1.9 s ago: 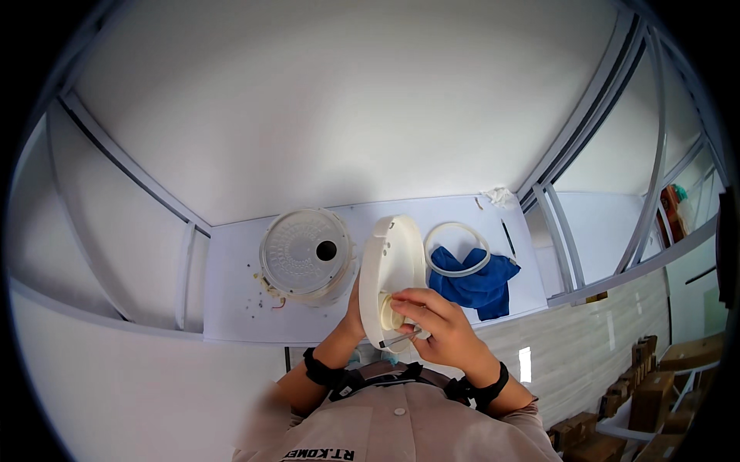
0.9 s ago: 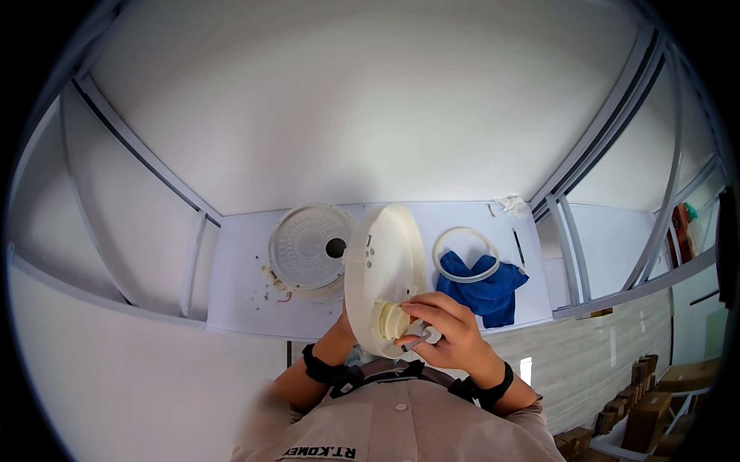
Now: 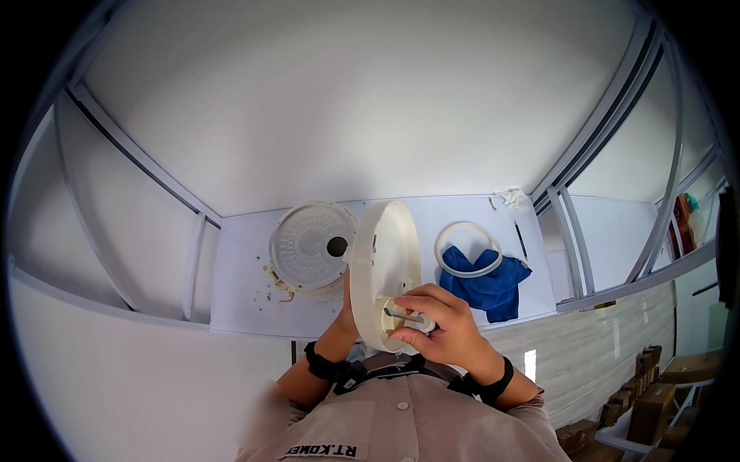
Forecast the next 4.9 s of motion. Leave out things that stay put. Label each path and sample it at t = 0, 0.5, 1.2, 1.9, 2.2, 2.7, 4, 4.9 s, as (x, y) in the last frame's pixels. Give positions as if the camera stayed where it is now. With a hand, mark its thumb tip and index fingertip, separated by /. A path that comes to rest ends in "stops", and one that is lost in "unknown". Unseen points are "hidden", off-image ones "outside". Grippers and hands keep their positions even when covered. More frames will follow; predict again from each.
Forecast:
white plastic rice cooker lid: (385, 275) hidden hidden hidden (397, 285) (400, 299) (402, 299) hidden
cream round steam valve cap: (392, 316) (386, 311) (384, 303) (385, 297) (388, 285) (391, 286) (389, 280) (388, 297)
flathead screwdriver: (419, 322) (410, 323) (411, 300) (405, 287) (406, 281) (416, 284) (408, 276) (409, 295)
right hand: (390, 336)/(397, 303) (386, 334)/(388, 299) (381, 325)/(392, 290) (376, 320)/(394, 288) (382, 305)/(389, 273) (400, 301)/(396, 274) (397, 294)/(397, 267) (388, 316)/(397, 284)

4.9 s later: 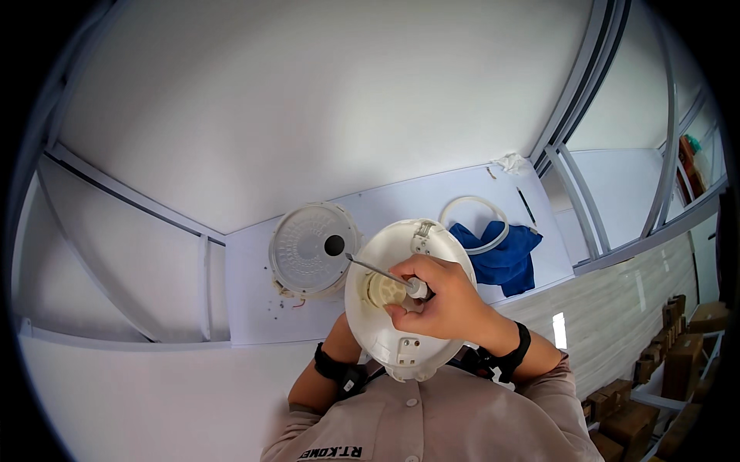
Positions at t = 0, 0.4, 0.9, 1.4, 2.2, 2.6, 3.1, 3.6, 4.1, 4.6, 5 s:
white plastic rice cooker lid: hidden hidden hidden hidden (410, 295) (408, 294) hidden hidden hidden (391, 289) (392, 293)
cream round steam valve cap: (387, 290) (387, 298) (393, 314) (395, 323) (401, 336) (400, 330) (389, 305) (374, 305) stops
flathead screwdriver: (408, 285) (412, 292) (422, 320) (421, 338) (427, 365) (424, 356) (415, 312) (397, 312) stops
right hand: (391, 310)/(394, 276) (396, 320)/(392, 283) (405, 336)/(394, 299) (414, 338)/(394, 311) (413, 349)/(401, 328) (416, 338)/(395, 319) (401, 325)/(387, 290) (386, 324)/(373, 286) (382, 326)/(374, 290) stops

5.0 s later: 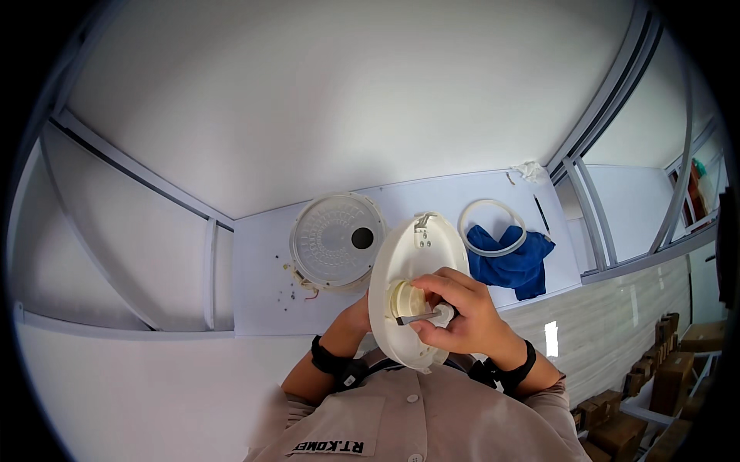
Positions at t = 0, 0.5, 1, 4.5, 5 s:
cream round steam valve cap: (409, 301) (424, 289) (427, 287) (399, 297) (401, 295)
flathead screwdriver: (434, 315) (456, 286) (457, 276) (421, 295) (424, 292)
left hand: (408, 312)/(428, 284) (393, 297)/(413, 274) (393, 311)/(410, 279) unknown
right hand: (414, 322)/(417, 284) (426, 303)/(429, 280) (446, 289)/(423, 270) (398, 316)/(401, 276) (400, 314)/(405, 278)

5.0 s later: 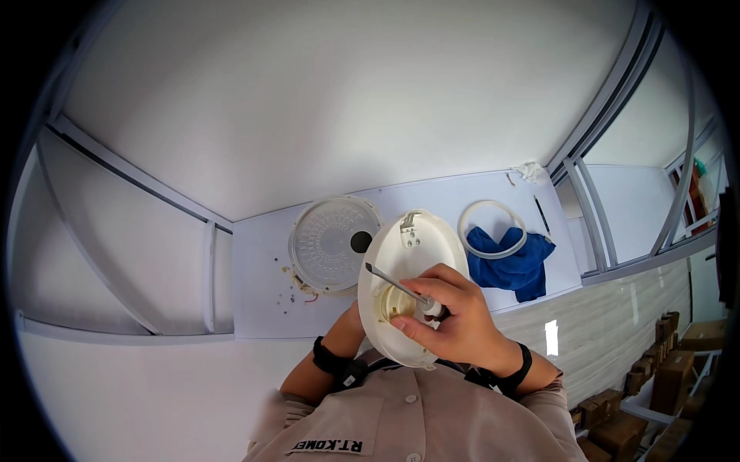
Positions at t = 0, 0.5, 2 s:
flathead screwdriver: (422, 299) (434, 290) (409, 323)
right hand: (398, 322)/(402, 285) (413, 311)/(409, 283) (399, 334)/(396, 299)

